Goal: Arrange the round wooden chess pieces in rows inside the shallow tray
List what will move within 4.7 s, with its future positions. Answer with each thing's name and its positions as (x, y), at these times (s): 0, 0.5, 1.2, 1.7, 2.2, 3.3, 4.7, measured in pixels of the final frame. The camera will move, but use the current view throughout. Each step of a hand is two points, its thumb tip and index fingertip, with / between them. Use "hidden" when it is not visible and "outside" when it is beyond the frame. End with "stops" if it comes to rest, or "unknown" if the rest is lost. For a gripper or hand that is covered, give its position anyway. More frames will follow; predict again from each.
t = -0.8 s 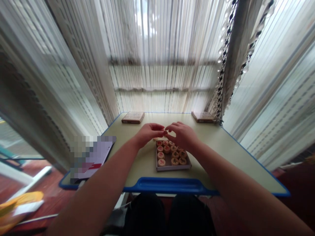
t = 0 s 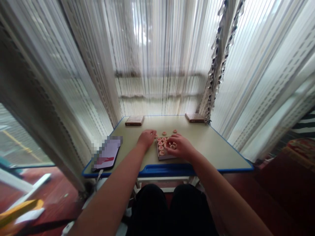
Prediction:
round wooden chess piece: (167, 146) (167, 150) (167, 150) (167, 151) (167, 151) (168, 154) (168, 154)
round wooden chess piece: hidden hidden (156, 136) (156, 136) (156, 136) (167, 134) (166, 149)
left hand: (156, 131)/(156, 134) (155, 134)/(155, 136) (155, 133)/(154, 134) (155, 133)/(155, 135) (154, 134)/(156, 133) (166, 135)/(167, 134) (154, 130)/(153, 136)
right hand: (167, 149)/(168, 147) (167, 153)/(168, 150) (168, 149)/(166, 149) (169, 150)/(166, 151) (169, 150)/(166, 152) (170, 138)/(169, 133) (167, 150)/(166, 149)

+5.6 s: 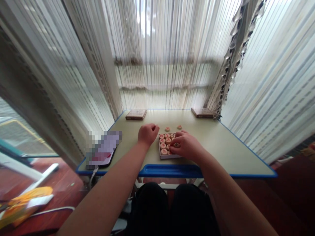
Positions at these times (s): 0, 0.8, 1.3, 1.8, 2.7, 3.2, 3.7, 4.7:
round wooden chess piece: (180, 127) (180, 127) (180, 127) hidden hidden hidden (181, 127) (170, 140)
right hand: (170, 147)/(170, 147) (169, 146)/(170, 145) (170, 146)/(171, 145) (172, 137)/(170, 136) (168, 137)/(167, 137) (170, 134)/(169, 134) (180, 128)/(180, 128) (171, 145)/(168, 141)

